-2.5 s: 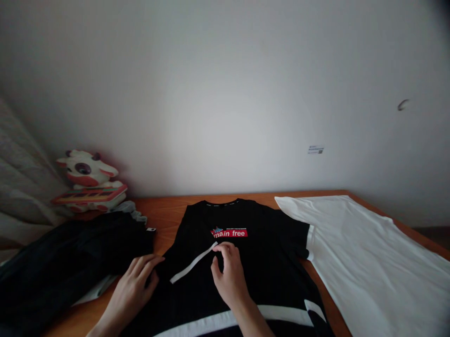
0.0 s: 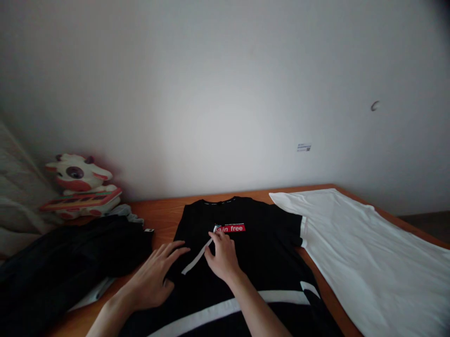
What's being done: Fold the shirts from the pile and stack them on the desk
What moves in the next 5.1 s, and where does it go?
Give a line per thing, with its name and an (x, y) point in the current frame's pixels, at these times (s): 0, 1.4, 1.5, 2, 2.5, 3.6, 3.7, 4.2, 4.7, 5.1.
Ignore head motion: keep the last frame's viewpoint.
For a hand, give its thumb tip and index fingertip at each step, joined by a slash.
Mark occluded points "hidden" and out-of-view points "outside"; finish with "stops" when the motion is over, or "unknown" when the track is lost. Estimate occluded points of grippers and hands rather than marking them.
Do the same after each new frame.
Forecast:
black T-shirt with white trim: (232, 267) (238, 268) (238, 267) (240, 265) (239, 267) (242, 273) (244, 273) (242, 272) (238, 268) (236, 268)
left hand: (164, 278)/(190, 251) (195, 224)/(193, 216) (195, 223)/(192, 216) (203, 218)/(196, 210) (201, 232)/(201, 223) (216, 249)/(211, 231) (215, 249)/(211, 232) stops
right hand: (209, 248)/(207, 234) (195, 261)/(195, 252) (194, 262)/(194, 253) (197, 257)/(195, 252) (209, 247)/(211, 234) (226, 236)/(224, 232) (224, 239)/(222, 234) (280, 225)/(275, 223) (296, 227)/(301, 231) (294, 226)/(295, 223)

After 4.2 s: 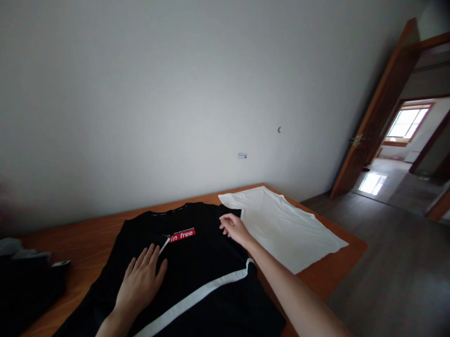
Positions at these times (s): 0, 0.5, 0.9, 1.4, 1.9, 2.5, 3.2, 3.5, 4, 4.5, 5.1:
black T-shirt with white trim: (190, 274) (187, 273) (185, 274) (177, 279) (183, 278) (184, 274) (181, 275) (181, 274) (178, 275) (175, 275) (179, 277)
left hand: (161, 266)/(158, 250) (162, 265)/(157, 248) (162, 263)/(158, 248) (163, 263)/(159, 248) (172, 249)/(173, 239) (186, 231)/(187, 225) (183, 228)/(182, 225) (179, 232)/(181, 230) (213, 239)/(210, 233) (214, 246)/(203, 232) (191, 238)/(188, 233)
right hand: (223, 221)/(220, 220) (237, 220)/(241, 223) (236, 220)/(237, 218) (200, 252)/(194, 238) (207, 255)/(204, 240) (219, 250)/(211, 240) (223, 251)/(211, 242) (228, 246)/(217, 242) (226, 233)/(221, 230) (212, 227)/(205, 221) (196, 222)/(200, 213)

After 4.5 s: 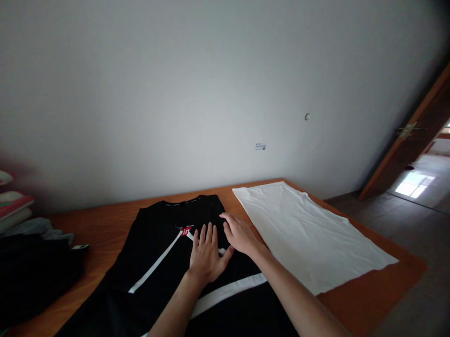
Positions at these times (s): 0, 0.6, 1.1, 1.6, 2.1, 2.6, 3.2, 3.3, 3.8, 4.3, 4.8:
black T-shirt with white trim: (186, 270) (190, 271) (187, 272) (188, 271) (186, 271) (186, 272) (190, 272) (191, 271) (190, 274) (187, 281) (181, 286)
left hand: (228, 244)/(217, 227) (203, 232)/(200, 227) (171, 216)/(175, 213) (191, 230)/(192, 229) (180, 226)/(182, 225) (179, 232)/(183, 233) (185, 229)/(189, 228) (185, 229)/(190, 227) (190, 233)/(184, 218) (191, 237)/(193, 226) (170, 251)/(168, 235)
right hand: (226, 223)/(219, 216) (209, 215)/(213, 206) (208, 215)/(213, 207) (208, 215)/(212, 206) (208, 214)/(209, 206) (189, 242)/(188, 232) (203, 232)/(201, 230) (201, 235)/(202, 226) (198, 240)/(203, 224) (195, 246)/(194, 229) (190, 249)/(192, 230)

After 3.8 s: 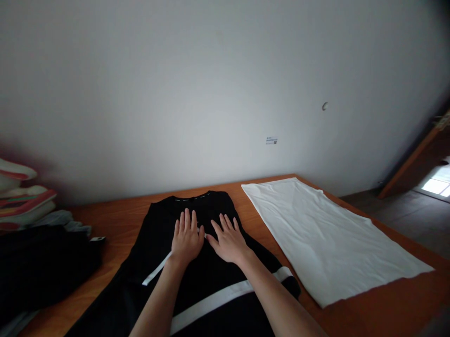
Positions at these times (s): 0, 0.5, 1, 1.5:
black T-shirt with white trim: (200, 270) (197, 276) (192, 280) (190, 277)
left hand: (200, 229)/(193, 213) (200, 233)/(202, 222) (181, 246)/(178, 230) (181, 243)/(180, 227)
right hand: (207, 236)/(212, 220) (205, 242)/(203, 225) (199, 245)/(201, 226) (199, 239)/(199, 222)

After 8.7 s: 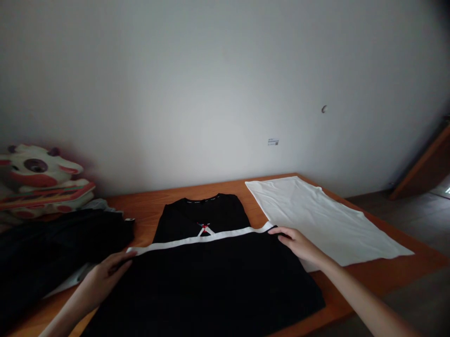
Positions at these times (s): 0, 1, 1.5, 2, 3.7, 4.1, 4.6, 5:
black T-shirt with white trim: (207, 271) (203, 260) (200, 272) (203, 273) (202, 262) (205, 265) stops
right hand: (275, 235)/(269, 235) (282, 253)/(286, 250) (295, 282)/(293, 281) (269, 239)/(268, 236) (260, 213)/(254, 206) (250, 224)/(241, 217) (225, 229)/(226, 221) (226, 244)/(224, 223)

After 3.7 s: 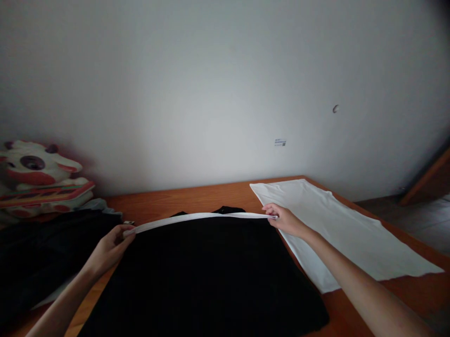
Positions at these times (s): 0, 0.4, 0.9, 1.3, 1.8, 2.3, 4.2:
black T-shirt with white trim: (205, 273) (208, 276) (208, 277) (210, 276) (210, 275) (214, 271) (204, 270)
left hand: (137, 233)/(135, 230) (153, 253)/(166, 236) (200, 222)/(204, 212) (212, 247)/(209, 225) (193, 253)/(208, 228) (202, 216)/(202, 221) (140, 213)/(135, 216)
right hand: (268, 219)/(262, 211) (257, 230)/(247, 222) (230, 236)/(231, 227) (232, 253)/(229, 229) (249, 240)/(229, 230) (240, 210)/(239, 212) (263, 201)/(263, 202)

